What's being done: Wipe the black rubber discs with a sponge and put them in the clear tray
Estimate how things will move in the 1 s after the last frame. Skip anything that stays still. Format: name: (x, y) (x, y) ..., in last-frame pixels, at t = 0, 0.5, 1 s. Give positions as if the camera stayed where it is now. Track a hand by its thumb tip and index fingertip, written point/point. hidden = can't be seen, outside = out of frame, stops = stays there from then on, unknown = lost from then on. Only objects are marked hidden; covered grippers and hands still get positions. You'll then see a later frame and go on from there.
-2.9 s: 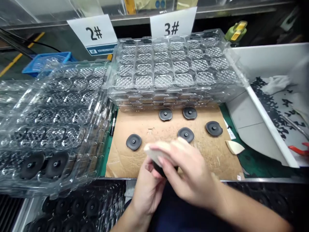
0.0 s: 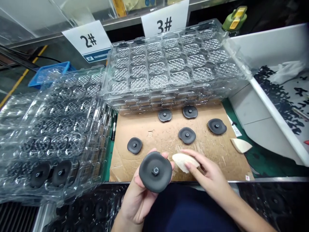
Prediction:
black rubber disc: (155, 172) (152, 165) (161, 183)
white wedge sponge: (184, 162) (157, 178) (164, 175)
left hand: (138, 176)/(154, 154) (148, 170)/(148, 151) (152, 179)/(156, 153)
right hand: (189, 162)/(183, 151) (160, 184)/(144, 172) (183, 181)/(161, 175)

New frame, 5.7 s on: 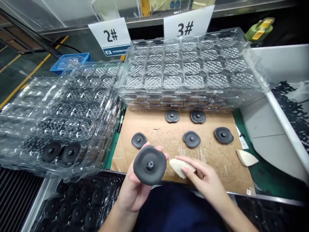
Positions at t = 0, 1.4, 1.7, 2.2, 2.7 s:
black rubber disc: (150, 165) hidden (159, 176) (156, 167) (171, 170)
white wedge sponge: (180, 168) (171, 162) (162, 151) (164, 147) (164, 147)
right hand: (187, 168)/(180, 159) (178, 168)/(161, 160) (164, 148)/(157, 143) (188, 146)/(194, 131) (193, 147)/(191, 134)

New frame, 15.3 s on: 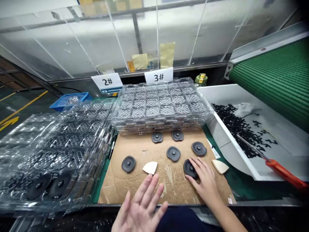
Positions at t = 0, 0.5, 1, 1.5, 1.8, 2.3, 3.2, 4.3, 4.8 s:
left hand: (133, 189)/(152, 176) (165, 177)/(172, 165) (163, 180)/(167, 168) (156, 185)/(161, 172) (150, 184)/(155, 167) (153, 185)/(158, 170) (161, 186)/(169, 168) (194, 176)/(198, 156) (198, 181)/(193, 154)
right hand: (189, 175)/(190, 161) (188, 170)/(173, 163) (174, 165)/(166, 165) (165, 166)/(160, 171) (162, 167)/(154, 167) (160, 168)/(154, 169) (170, 169)/(166, 168) (236, 207)/outside outside/(213, 224)

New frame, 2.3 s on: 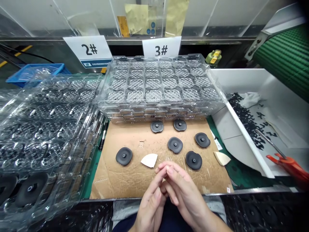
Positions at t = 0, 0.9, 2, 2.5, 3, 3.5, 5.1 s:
black rubber disc: (194, 160) (194, 160) (196, 161) (200, 166) (169, 182) (120, 175) hidden
white wedge sponge: (150, 160) (150, 160) (150, 160) (150, 160) (150, 160) (148, 162) (157, 189)
left hand: (158, 190)/(163, 171) (168, 191)/(176, 168) (196, 169)/(203, 150) (204, 177)/(201, 149) (174, 207)/(155, 163) (105, 184)/(114, 165) unknown
right hand: (166, 169)/(158, 170) (179, 170)/(173, 168) (234, 197)/(243, 229) outside/(212, 213) (175, 177)/(174, 200) (151, 165)/(149, 154) (179, 193)/(159, 193)

